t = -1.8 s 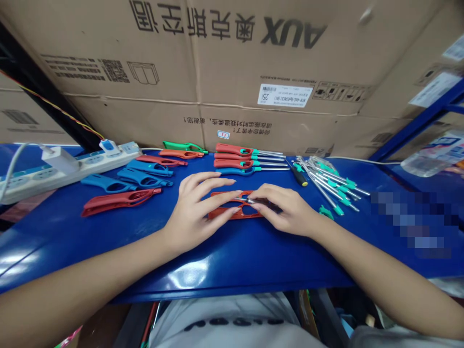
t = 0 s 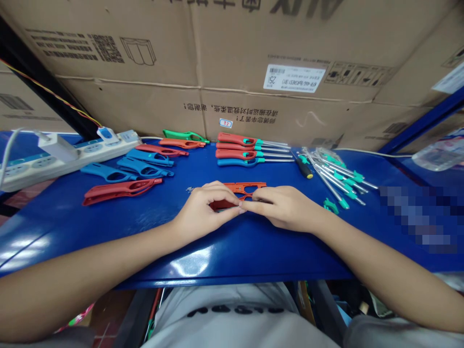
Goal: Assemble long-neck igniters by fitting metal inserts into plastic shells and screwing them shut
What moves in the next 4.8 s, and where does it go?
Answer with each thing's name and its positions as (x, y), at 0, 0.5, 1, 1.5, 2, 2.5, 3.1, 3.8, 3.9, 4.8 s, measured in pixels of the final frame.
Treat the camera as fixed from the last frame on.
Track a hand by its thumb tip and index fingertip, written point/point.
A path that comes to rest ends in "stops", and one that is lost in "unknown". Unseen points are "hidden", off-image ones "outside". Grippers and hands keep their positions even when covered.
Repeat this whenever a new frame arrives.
metal tube insert with green tip and wire: (250, 196) (251, 183) (258, 191) (269, 203) (269, 203) (269, 205) (268, 203) (267, 203) (267, 203) (266, 211)
left hand: (245, 210)/(243, 209) (238, 202)/(242, 181) (236, 196)/(242, 191) (237, 201)/(242, 198) (236, 201)/(242, 200) (235, 203)/(240, 203) (236, 203)/(241, 202) (235, 201)/(241, 203) (235, 201)/(241, 202) (239, 205)/(244, 206)
right hand: (264, 204)/(240, 205) (278, 187)/(255, 183) (270, 193)/(259, 191) (276, 203)/(267, 204) (275, 207)/(273, 204) (273, 208)/(273, 205) (272, 204)/(273, 207) (276, 200)/(280, 211) (278, 201)/(281, 213) (266, 214)/(274, 206)

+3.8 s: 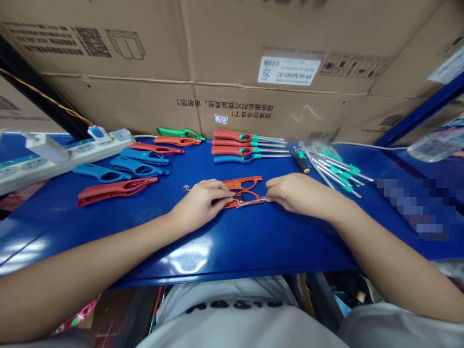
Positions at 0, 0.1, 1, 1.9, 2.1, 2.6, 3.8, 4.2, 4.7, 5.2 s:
metal tube insert with green tip and wire: (264, 199) (264, 199) (262, 206) (251, 204) (251, 205) stops
left hand: (232, 198)/(238, 199) (232, 197)/(238, 199) (235, 201)/(241, 203) (238, 207)/(243, 200) (237, 210)/(242, 205) (238, 213)/(237, 207) (235, 214)/(240, 211) (235, 215)/(248, 203) (231, 212)/(246, 205) (233, 212)/(244, 210)
right hand: (273, 196)/(276, 206) (275, 196)/(278, 208) (263, 209)/(271, 201) (249, 200)/(250, 203) (250, 200)/(250, 204) (249, 202)/(249, 206) (256, 205)/(253, 203) (255, 211)/(256, 210) (255, 206)/(258, 204) (252, 207)/(256, 209)

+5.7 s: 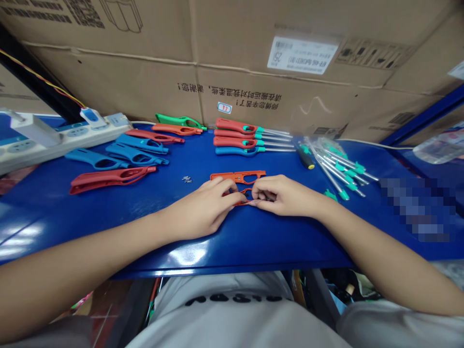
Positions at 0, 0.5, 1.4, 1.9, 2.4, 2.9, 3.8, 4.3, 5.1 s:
metal tube insert with green tip and wire: (251, 202) (258, 202) (257, 201) (256, 202) (258, 201) (257, 201) (265, 199) (265, 200) (285, 196)
right hand: (254, 204)/(259, 204) (261, 209)/(259, 206) (260, 210)/(253, 205) (260, 211)/(256, 206) (263, 207)/(261, 206) (260, 210)/(254, 206) (264, 208)/(264, 204) (264, 207)/(261, 207) (317, 150)/(311, 147)

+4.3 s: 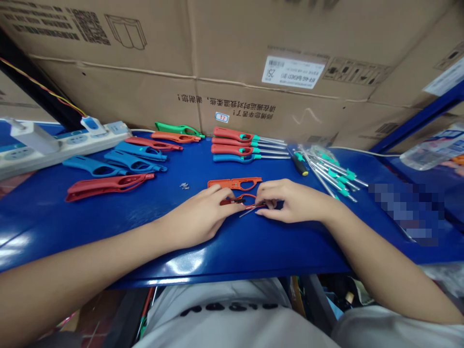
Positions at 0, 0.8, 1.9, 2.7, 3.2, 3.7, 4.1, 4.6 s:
metal tube insert with green tip and wire: (262, 206) (281, 202) stops
right hand: (261, 213)/(258, 213) (311, 158)/(305, 155) (305, 160)/(300, 159) (309, 162)/(301, 163) (313, 173)/(304, 170) (314, 165)/(310, 166) (308, 169)/(305, 165) (314, 168)/(307, 166)

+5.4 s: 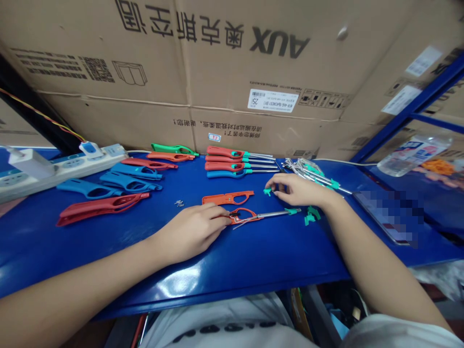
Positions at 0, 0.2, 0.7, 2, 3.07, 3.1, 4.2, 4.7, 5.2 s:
small green plastic trigger: (268, 191) (267, 194) (266, 193) (241, 214) (237, 216) stops
left hand: (224, 225)/(235, 225) (224, 226)/(235, 225) (223, 228)/(238, 219) (227, 224)/(235, 220) (228, 225)/(234, 217) (228, 225)/(233, 217) (229, 225)/(241, 215) (229, 225)/(239, 217) (226, 224)/(236, 212)
right hand: (274, 193)/(266, 191) (273, 194)/(270, 193) (270, 197)/(273, 195) (252, 215)/(250, 218) (248, 217)/(248, 222) (247, 218)/(248, 222) (247, 219)/(245, 224) (247, 217)/(244, 222) (260, 185)/(255, 184)

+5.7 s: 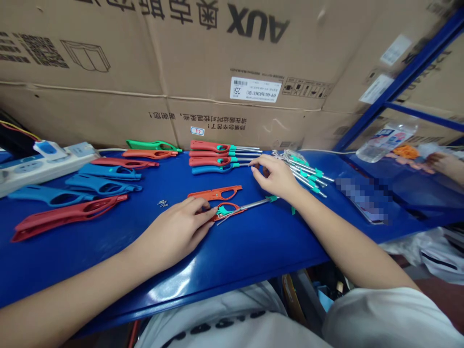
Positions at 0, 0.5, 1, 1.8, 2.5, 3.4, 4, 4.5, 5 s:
small clear gas tank: hidden hidden hidden hidden (249, 170) (218, 204) (218, 207) (204, 193) (203, 196)
left hand: (212, 221)/(220, 216) (211, 220)/(219, 215) (209, 221)/(219, 216) (210, 221)/(218, 215) (215, 218)/(224, 201) (217, 209)/(223, 213) (218, 208)/(218, 222) (206, 196)/(212, 195) (207, 197)/(210, 192)
right hand: (254, 170)/(249, 168) (289, 154)/(286, 151) (304, 159)/(302, 161) unknown

